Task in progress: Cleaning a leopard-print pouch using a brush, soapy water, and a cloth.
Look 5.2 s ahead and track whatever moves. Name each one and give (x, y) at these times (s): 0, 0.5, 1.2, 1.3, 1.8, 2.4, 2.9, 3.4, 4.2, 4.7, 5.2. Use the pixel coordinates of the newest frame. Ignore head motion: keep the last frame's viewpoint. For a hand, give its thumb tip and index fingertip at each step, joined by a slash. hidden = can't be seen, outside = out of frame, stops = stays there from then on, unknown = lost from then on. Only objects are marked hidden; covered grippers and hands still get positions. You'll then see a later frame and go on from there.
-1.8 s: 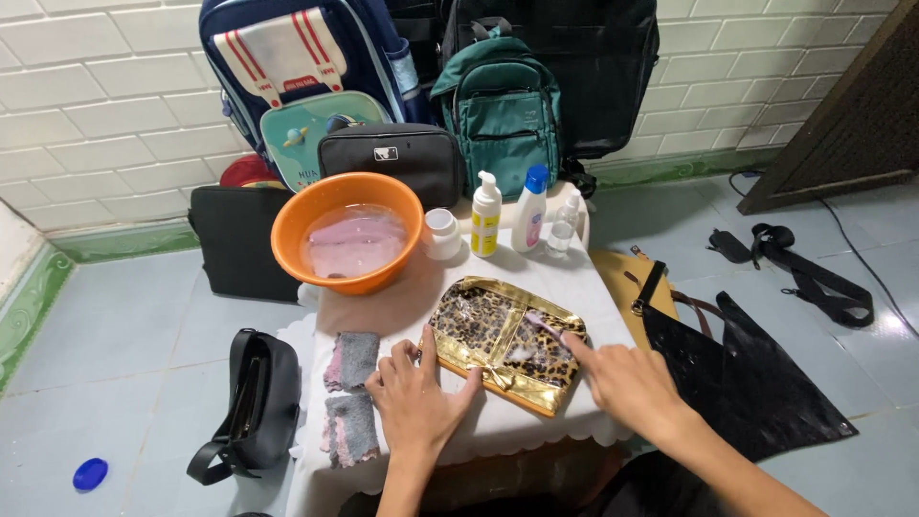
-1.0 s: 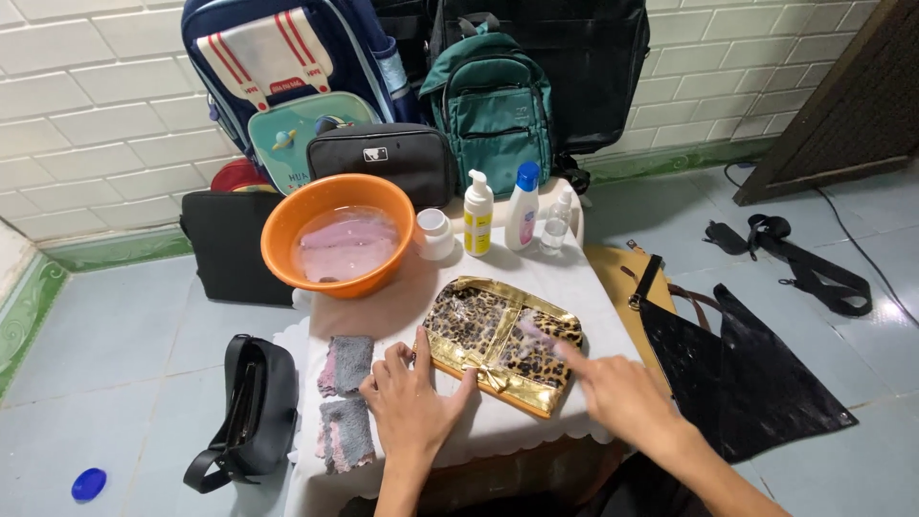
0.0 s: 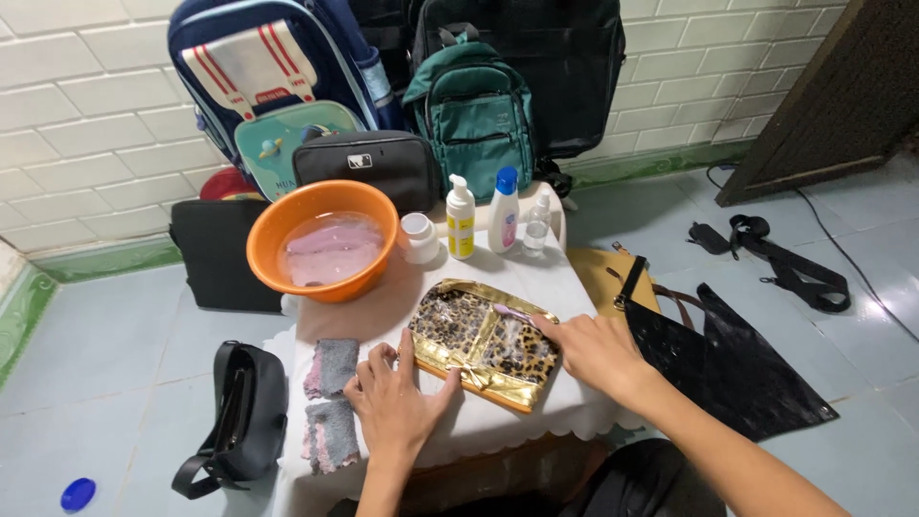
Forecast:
purple and white toothbrush: (534, 320) (537, 298) (574, 295) (542, 281) (590, 285) (524, 382) (522, 383) (569, 359) (581, 383) (584, 382) (568, 417)
right hand: (573, 346)/(542, 315) (568, 291)/(551, 295) (593, 278)/(581, 286) (554, 270)/(550, 275) (638, 296)/(600, 283) (572, 403)/(534, 371) (570, 405)/(533, 375) (603, 402)/(571, 364) (620, 427)/(582, 385) (618, 425)/(581, 400) (607, 443)/(572, 409)

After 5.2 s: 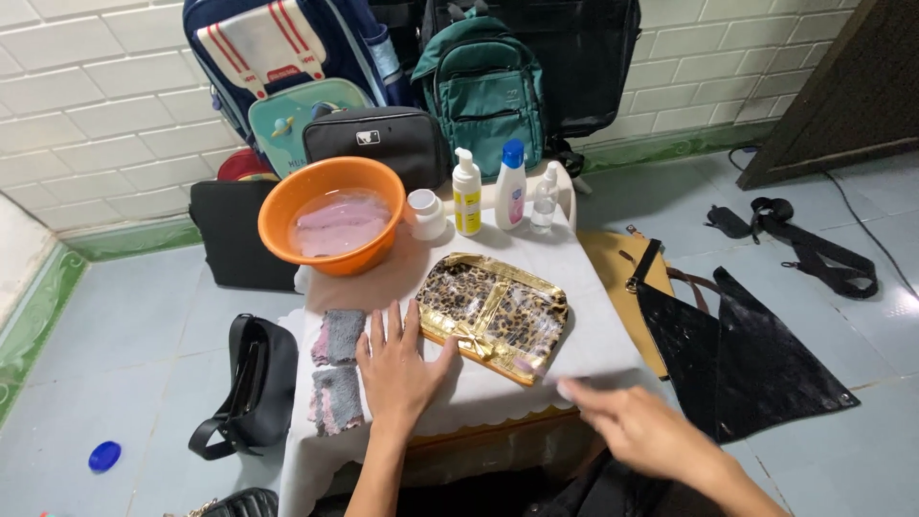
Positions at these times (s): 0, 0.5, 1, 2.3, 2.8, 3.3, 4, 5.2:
leopard-print pouch with gold trim: (492, 314) (492, 314) (492, 314) (479, 319) (467, 308) (468, 307) (472, 309) (467, 314)
purple and white toothbrush: (564, 388) (555, 377) (563, 375) (554, 377) (537, 339) (471, 342) (488, 343) (541, 349)
left hand: (455, 341)/(409, 303) (456, 341)/(415, 303) (465, 351)/(449, 324) (482, 379)/(479, 366) (433, 350)/(423, 331) (434, 343)/(433, 341) (435, 345)/(431, 346) (495, 368)/(448, 330)
right hand: (601, 412)/(568, 380) (603, 420)/(570, 382) (589, 412)/(568, 376) (581, 422)/(551, 381) (535, 373)/(540, 358) (481, 370)/(495, 374) (496, 375)/(506, 389) (573, 364)/(568, 361)

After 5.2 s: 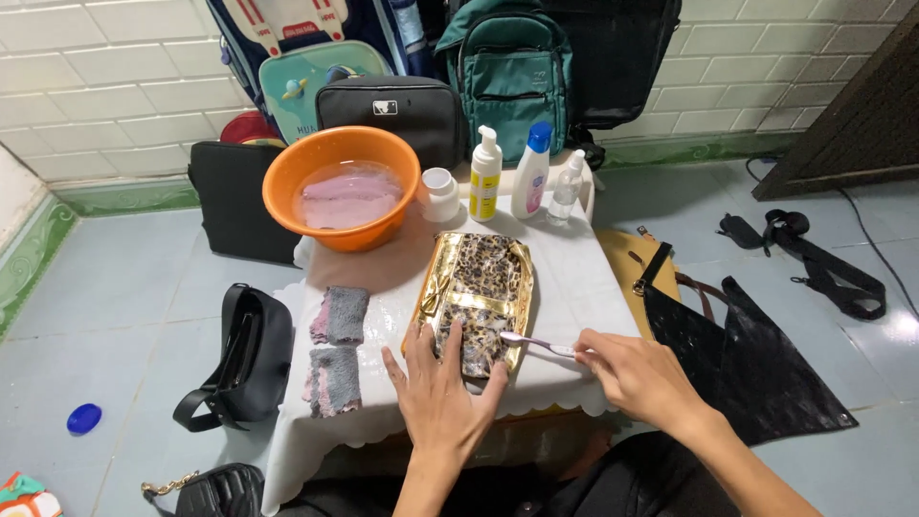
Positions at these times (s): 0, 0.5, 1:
purple and white toothbrush: (553, 348) (554, 335) (526, 408)
left hand: (504, 364)/(454, 321) (504, 372)/(454, 320) (463, 355)/(450, 317)
right hand: (586, 366)/(580, 362) (586, 358)/(578, 357) (552, 442)/(548, 435)

